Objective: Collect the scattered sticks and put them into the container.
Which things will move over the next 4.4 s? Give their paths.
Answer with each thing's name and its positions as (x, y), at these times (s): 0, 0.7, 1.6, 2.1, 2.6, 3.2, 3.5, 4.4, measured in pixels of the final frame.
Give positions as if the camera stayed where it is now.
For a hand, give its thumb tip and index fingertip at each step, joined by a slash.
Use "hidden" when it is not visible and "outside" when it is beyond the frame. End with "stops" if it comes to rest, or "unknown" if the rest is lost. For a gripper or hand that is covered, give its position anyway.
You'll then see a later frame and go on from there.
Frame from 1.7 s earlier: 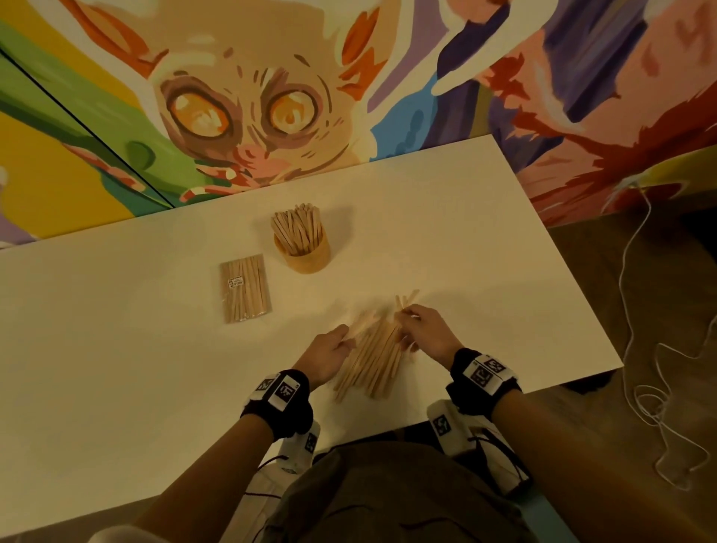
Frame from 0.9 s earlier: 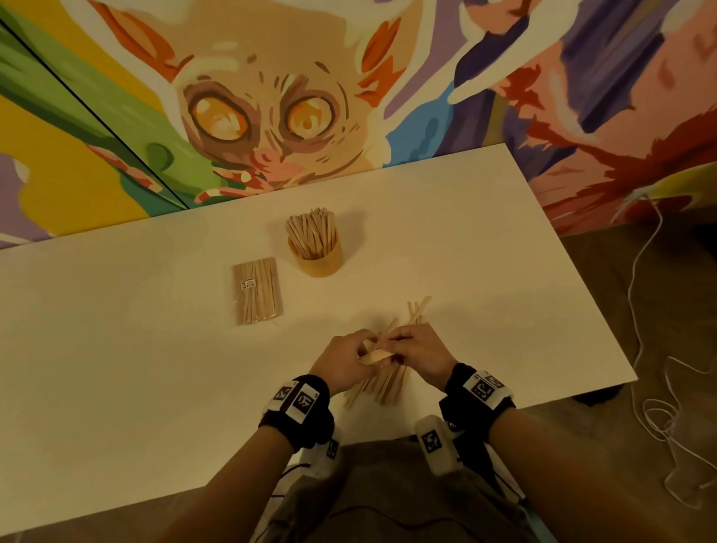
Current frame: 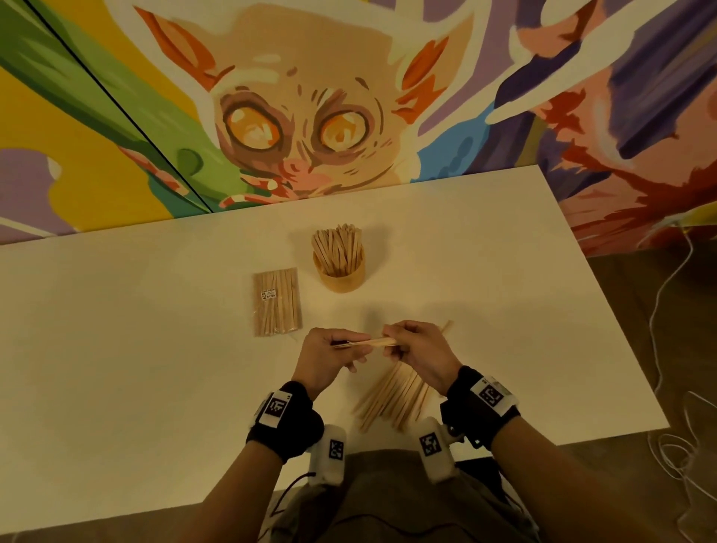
bunch of wooden sticks: (367, 343) (344, 283) (338, 239) (347, 245) (336, 258) hidden hidden hidden
left hand: (368, 349)/(370, 339) (340, 289)/(340, 283) (323, 245)/(325, 245) (329, 271)/(328, 268) (331, 276)/(329, 271) (327, 310)/(330, 312) (352, 371)/(352, 372) (407, 388)/(398, 377)
right hand: (386, 328)/(383, 336) (370, 269)/(366, 272) (360, 219)/(356, 221) (352, 220)/(351, 224) (330, 243)/(331, 247) (401, 253)/(407, 264) (462, 365)/(463, 376) (463, 405)/(456, 411)

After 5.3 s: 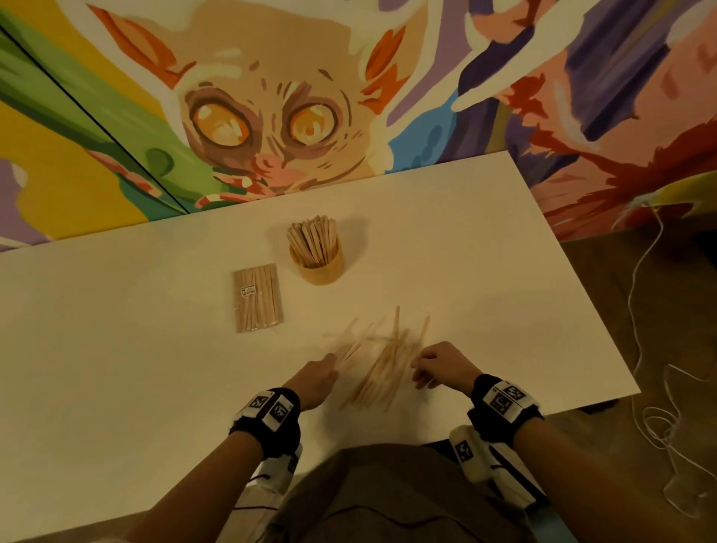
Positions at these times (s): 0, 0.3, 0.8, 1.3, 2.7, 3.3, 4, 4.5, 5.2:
bunch of wooden sticks: (348, 353) (342, 360) (335, 351) (335, 325) (340, 345) (339, 341) (338, 326) (326, 310) (324, 243)
left hand: (336, 370)/(334, 369) (328, 377)/(333, 389) (325, 361)/(330, 378) (331, 334)/(325, 351) (344, 362)/(343, 327) (332, 354)/(333, 339) (346, 328)/(344, 317) (320, 316)/(321, 308) (296, 264)/(296, 255)
right hand: (415, 362)/(414, 373) (394, 346)/(392, 357) (363, 350)/(364, 344) (331, 351)/(327, 358) (335, 336)/(335, 345) (358, 330)/(355, 331) (357, 301)/(351, 320) (354, 293)/(349, 298) (355, 222)/(353, 220)

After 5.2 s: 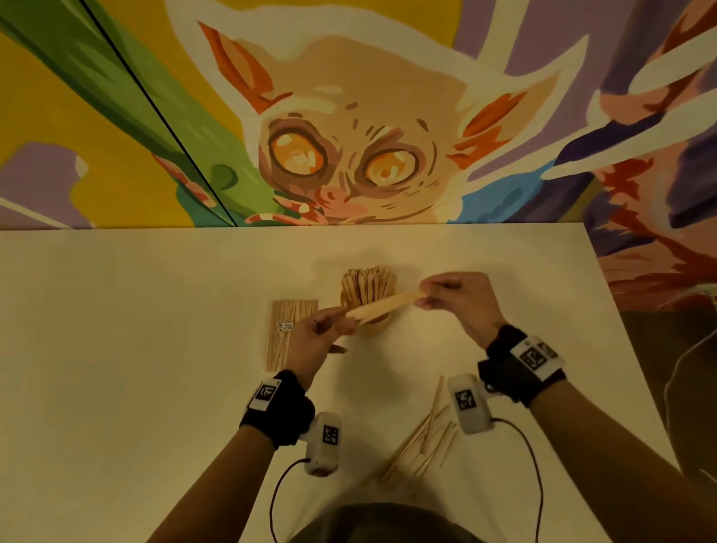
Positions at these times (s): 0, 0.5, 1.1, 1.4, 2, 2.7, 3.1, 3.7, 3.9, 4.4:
bunch of wooden sticks: (421, 443) (421, 443) (421, 443) (421, 443) (421, 443) (421, 443) (424, 453) (422, 447) (430, 443) (452, 442)
left hand: (350, 323)/(350, 311) (354, 324)/(356, 317) (350, 332)/(351, 318) (363, 406)/(367, 408) (442, 406)/(426, 404) (420, 394)/(412, 398) (404, 434)/(393, 435) (406, 472)/(389, 452) (432, 487)/(408, 442) (430, 455)/(437, 441)
right hand: (424, 290)/(421, 287) (381, 278)/(381, 281) (394, 263)/(396, 252) (466, 365)/(466, 375) (482, 489)/(478, 501) (475, 475)/(472, 485) (448, 465)/(443, 469) (466, 430)/(453, 420) (461, 447)/(452, 432) (490, 476)/(484, 463)

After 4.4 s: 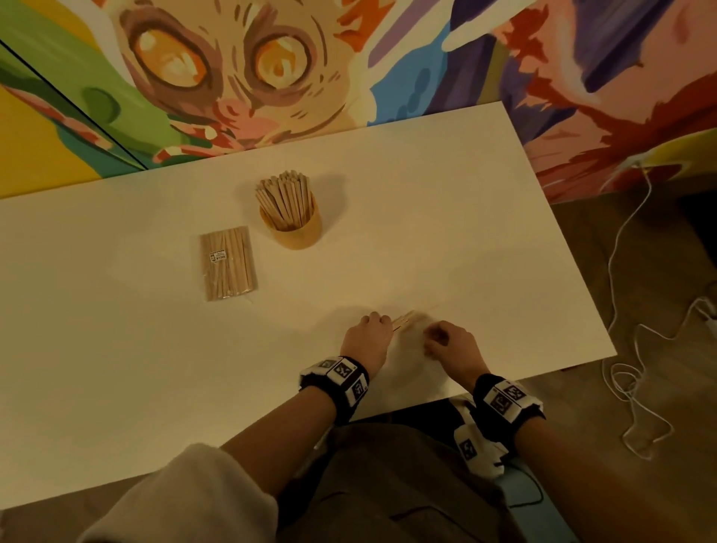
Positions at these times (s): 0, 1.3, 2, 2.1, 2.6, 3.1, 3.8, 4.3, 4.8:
bunch of wooden sticks: (394, 325) (391, 327) (357, 341) (354, 342) (348, 341) (321, 321) (289, 268) (292, 191) (282, 208)
left hand: (375, 338)/(381, 326) (380, 344)/(379, 346) (364, 360)/(363, 338) (355, 356)/(350, 339) (350, 356)/(348, 333) (322, 323)/(320, 318) (267, 272)/(271, 267) (237, 223)/(245, 223) (222, 262)/(202, 259)
right hand: (430, 344)/(425, 336) (408, 322)/(392, 338) (352, 330)/(347, 336) (353, 329)/(355, 336) (359, 334)/(356, 338) (338, 312)/(333, 321) (305, 247)/(302, 249) (307, 156)/(304, 154) (272, 197)/(276, 203)

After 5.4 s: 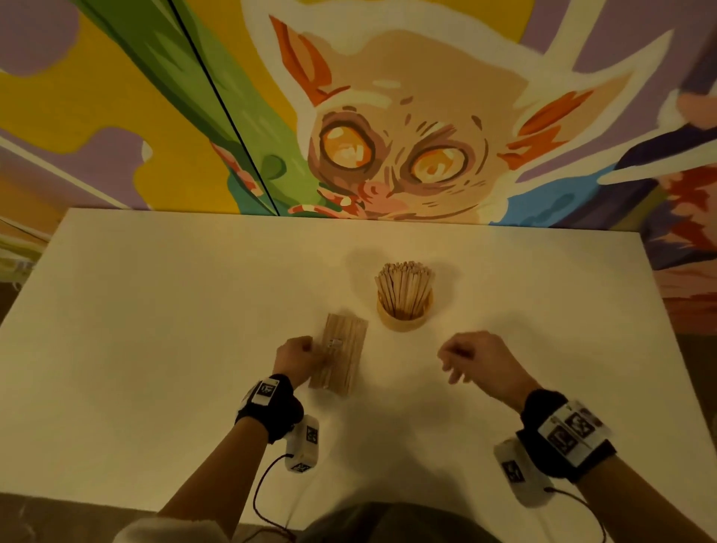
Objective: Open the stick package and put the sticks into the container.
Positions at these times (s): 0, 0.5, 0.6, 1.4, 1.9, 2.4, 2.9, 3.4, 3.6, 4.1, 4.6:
clear plastic package of sticks: (339, 354) (384, 429) (388, 405) (414, 399) (365, 379) (357, 398) (349, 385) (349, 390) (349, 393) (345, 393) (338, 395)
left hand: (327, 355)/(320, 355) (371, 420)/(369, 411) (368, 411)/(367, 401) (377, 354)/(380, 352) (310, 356)/(315, 362) (302, 373)/(311, 382) (289, 366)/(301, 375) (288, 370)/(300, 378) (289, 373)/(302, 384) (284, 371)/(295, 377) (282, 372)/(291, 382)
right hand: (444, 352)/(441, 359) (406, 408)/(400, 399) (419, 395)/(412, 388) (408, 385)/(374, 385) (472, 352)/(470, 356) (464, 371)/(475, 385) (460, 379)/(466, 382) (458, 397)/(462, 388) (472, 384)/(482, 381) (465, 380)/(479, 393) (463, 399)/(442, 391)

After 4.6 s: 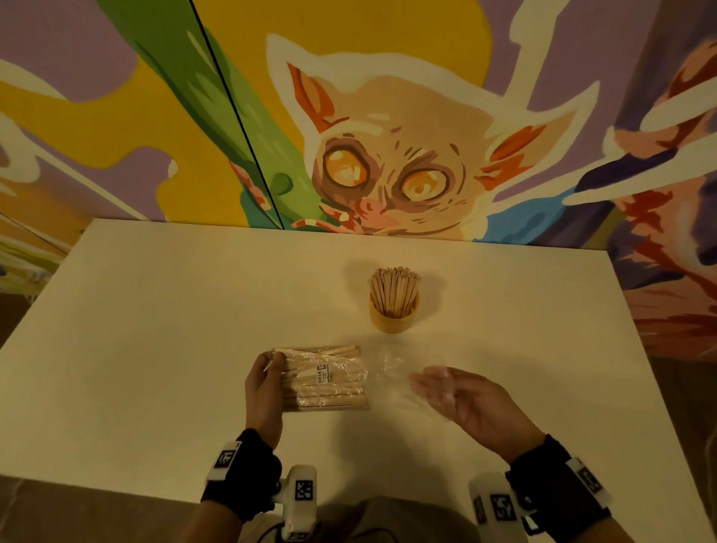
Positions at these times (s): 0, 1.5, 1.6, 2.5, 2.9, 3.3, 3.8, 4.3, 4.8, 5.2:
clear plastic package of sticks: (330, 378) (369, 390) (371, 389) (384, 386) (374, 378) (358, 385) (354, 383) (327, 413) (326, 419) (326, 419)
bunch of wooden sticks: hidden hidden hidden hidden (407, 357) (419, 368) (429, 367) (459, 382) (438, 399) (409, 405)
left hand: (281, 355)/(290, 363) (322, 357)/(326, 361) (324, 356)/(328, 360) (344, 353)/(347, 357) (331, 350)/(337, 355) (314, 360)/(321, 362) (311, 361)/(318, 366) (292, 393)/(298, 397) (297, 392)/(286, 376) (407, 416)/(402, 404)
right hand: (440, 377)/(422, 372) (410, 371)/(401, 363) (413, 376)/(403, 364) (442, 370)/(430, 363) (457, 360)/(444, 356) (456, 358)/(449, 357) (460, 359)/(455, 360) (489, 371)/(486, 373) (467, 388)/(462, 392) (416, 387)/(414, 395)

